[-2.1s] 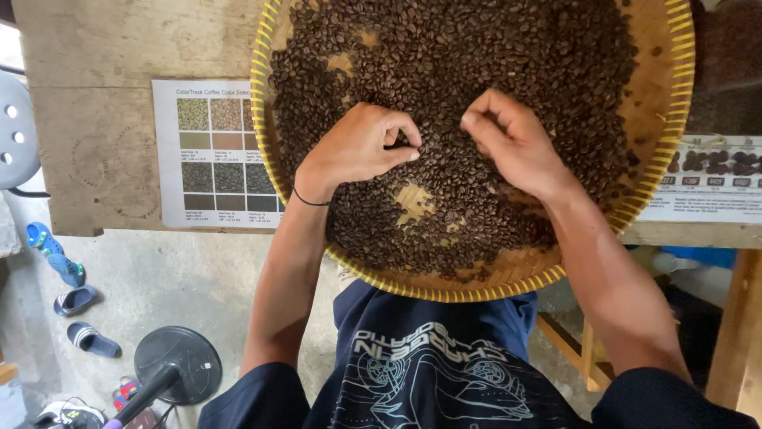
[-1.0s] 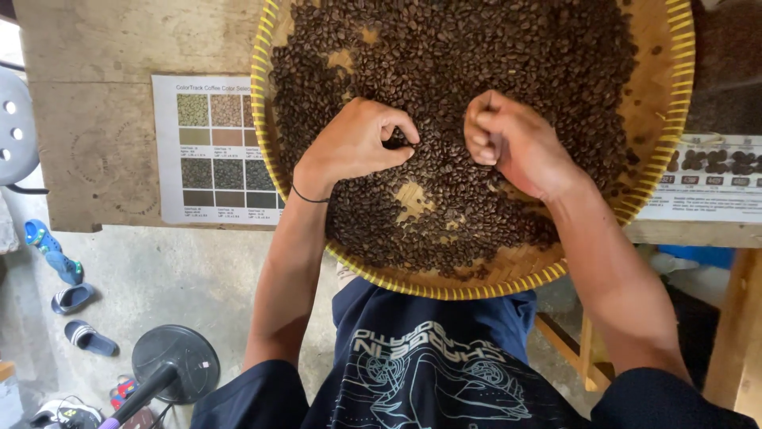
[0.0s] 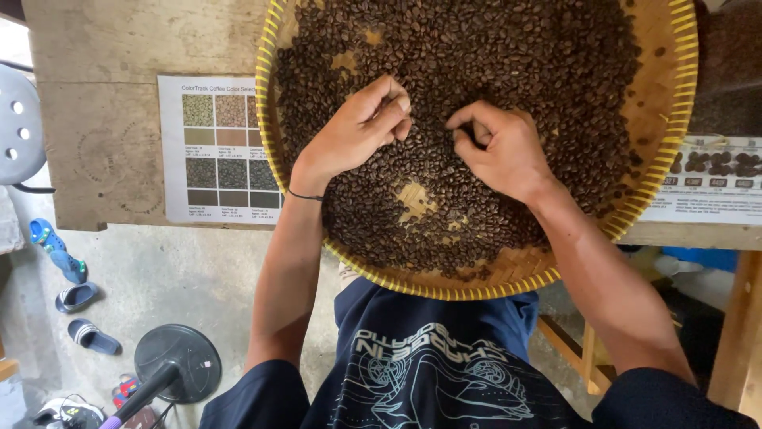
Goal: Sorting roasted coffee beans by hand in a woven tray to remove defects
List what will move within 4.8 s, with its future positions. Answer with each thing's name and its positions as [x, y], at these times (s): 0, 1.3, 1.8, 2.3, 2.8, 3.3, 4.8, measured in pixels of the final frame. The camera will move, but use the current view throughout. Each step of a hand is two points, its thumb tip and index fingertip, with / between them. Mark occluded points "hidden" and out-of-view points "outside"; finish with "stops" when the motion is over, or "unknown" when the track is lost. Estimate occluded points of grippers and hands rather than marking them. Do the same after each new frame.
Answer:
left hand: [405, 106]/[400, 120] [375, 84]/[376, 92] [410, 94]/[413, 101] [438, 134]/[439, 132] [383, 58]/[389, 86] [393, 82]/[402, 79] [315, 93]/[326, 100]
right hand: [458, 133]/[451, 130] [424, 141]/[419, 136] [471, 108]/[461, 114] [495, 88]/[475, 101] [453, 136]/[453, 130] [522, 85]/[539, 121] [471, 111]/[465, 75]

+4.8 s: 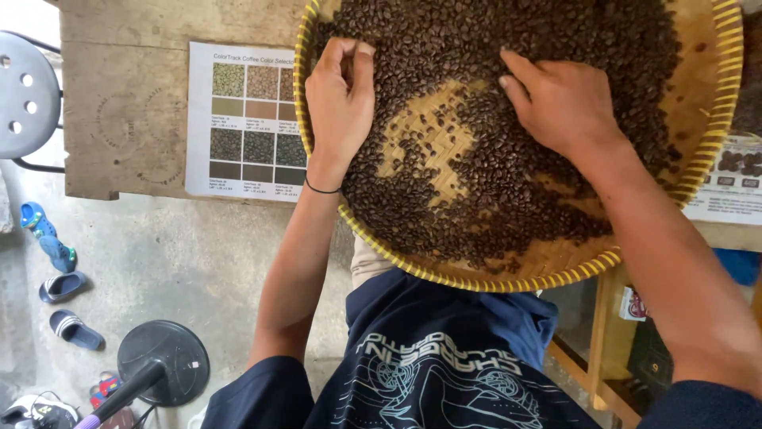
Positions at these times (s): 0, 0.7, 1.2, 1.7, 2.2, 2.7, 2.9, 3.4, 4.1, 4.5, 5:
left hand: [362, 51]/[371, 61] [362, 83]/[371, 86] [358, 111]/[363, 106] [372, 112]/[368, 109] [380, 104]/[376, 100] [393, 47]/[386, 78] [407, 20]/[406, 44] [380, 56]/[399, 60] [393, 90]/[390, 84] [397, 94]/[397, 84] [424, 38]/[413, 61]
right hand: [511, 89]/[506, 53] [449, 87]/[441, 79] [422, 92]/[425, 89] [436, 94]/[440, 85] [482, 54]/[478, 45] [445, 81]/[443, 71] [448, 81]/[453, 84] [456, 88]/[453, 81] [490, 36]/[503, 37] [451, 102]/[432, 100] [442, 128]/[437, 127]

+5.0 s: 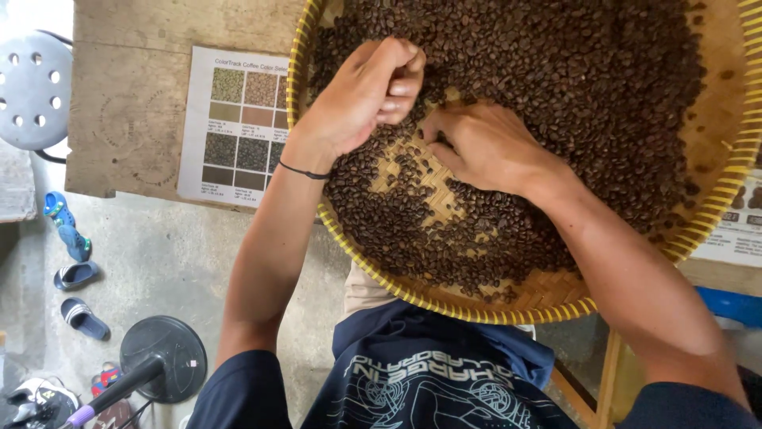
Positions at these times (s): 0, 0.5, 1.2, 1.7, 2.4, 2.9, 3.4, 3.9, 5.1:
first handful of defective coffee beans: hidden [440, 80] hidden hidden [376, 118] hidden hidden hidden [550, 67]
small bunch of defective coffee beans: hidden hidden hidden hidden hidden hidden [474, 101] hidden [531, 74]
left hand: [412, 53]/[399, 77] [448, 45]/[461, 44] [396, 149]/[399, 141] [394, 149]/[394, 151] [383, 104]/[380, 100] [405, 113]/[412, 121] [421, 175]/[425, 173] [428, 174]/[428, 172] [581, 35]/[598, 7]
right hand: [436, 147]/[431, 146] [520, 68]/[528, 44] [423, 147]/[414, 140] [414, 157]/[412, 149] [453, 120]/[433, 127] [421, 152]/[417, 147] [463, 82]/[478, 87] [466, 92]/[460, 92] [536, 38]/[523, 35]

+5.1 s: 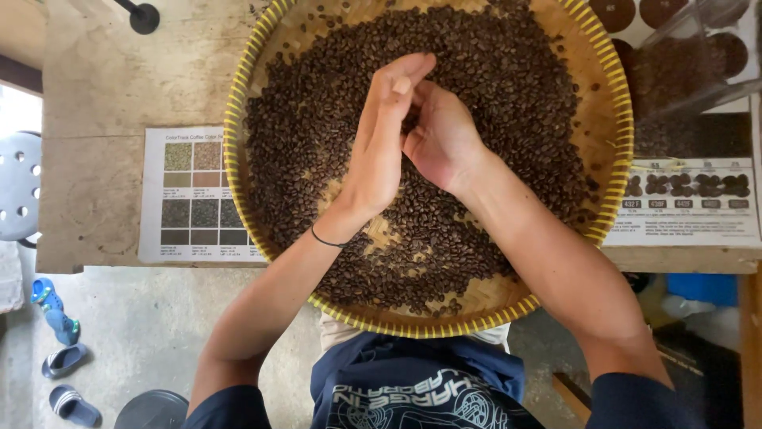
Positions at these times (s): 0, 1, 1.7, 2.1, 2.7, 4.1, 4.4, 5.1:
left hand: [399, 86]/[428, 61] [466, 168]/[466, 112] [478, 245]/[501, 182] [399, 176]/[411, 131] [367, 124]/[352, 75] [366, 138]/[372, 117] [376, 149]/[382, 138] [388, 126]/[386, 130]
right hand: [413, 85]/[398, 85] outside [590, 81]/[559, 61] [472, 104]/[487, 51] [388, 227]/[387, 154] [407, 174]/[401, 166] [412, 171]/[406, 163] [439, 143]/[416, 165]

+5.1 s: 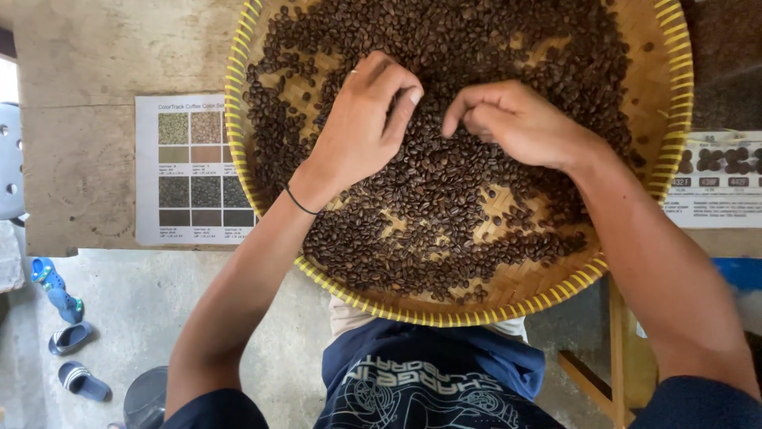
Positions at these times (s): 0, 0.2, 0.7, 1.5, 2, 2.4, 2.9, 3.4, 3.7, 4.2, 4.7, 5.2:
left hand: [417, 92]/[414, 97] [403, 89]/[408, 94] [398, 104]/[399, 97] [412, 113]/[414, 110] [419, 124]/[421, 120] [428, 130]/[432, 127] [437, 142]/[442, 138] [407, 107]/[424, 103] [437, 89]/[453, 96] [443, 83]/[452, 98] [388, 61]/[417, 67] [396, 72]/[423, 81]
right hand: [473, 113]/[446, 139] [444, 167]/[433, 153] [448, 150]/[452, 142] [450, 144]/[445, 133] [445, 147]/[438, 135] [453, 146]/[448, 131] [454, 115]/[461, 102] [472, 102]/[474, 93] [473, 85]/[474, 80] [467, 81]/[449, 87] [465, 168]/[454, 155] [438, 160]/[422, 161]

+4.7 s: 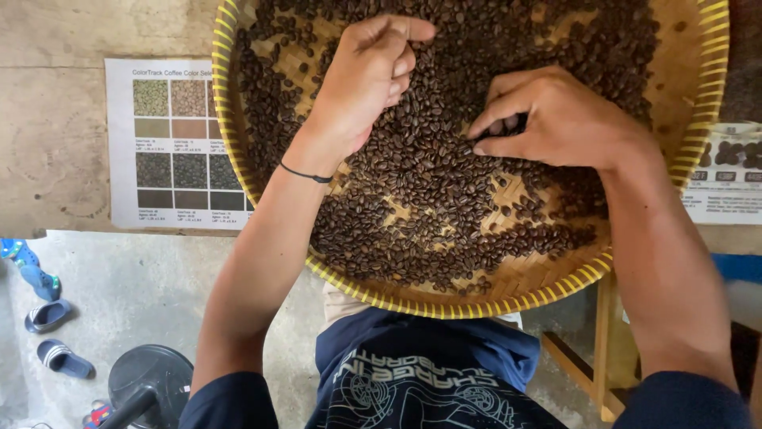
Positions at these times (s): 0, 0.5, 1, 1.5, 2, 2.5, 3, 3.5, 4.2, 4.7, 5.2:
second handful of defective coffee beans: hidden hidden hidden hidden hidden hidden hidden hidden [500, 69] [552, 96] hidden
left hand: [401, 29]/[433, 37] [410, 42]/[439, 54] [421, 39]/[441, 70] [394, 14]/[388, 62] [416, 30]/[418, 74] [449, 67]/[431, 96] [459, 81]/[460, 85] [458, 76]/[460, 81] [472, 37]/[498, 58] [623, 109]/[612, 44] [418, 80]/[358, 18]
right hand: [478, 153]/[468, 139] [453, 144]/[435, 145] [454, 72]/[455, 44] [423, 149]/[423, 148] [420, 142]/[421, 129] [465, 76]/[464, 73] [465, 80]/[464, 62] [464, 74]/[465, 62] [511, 26]/[473, 33] [557, 62]/[551, 82] outside

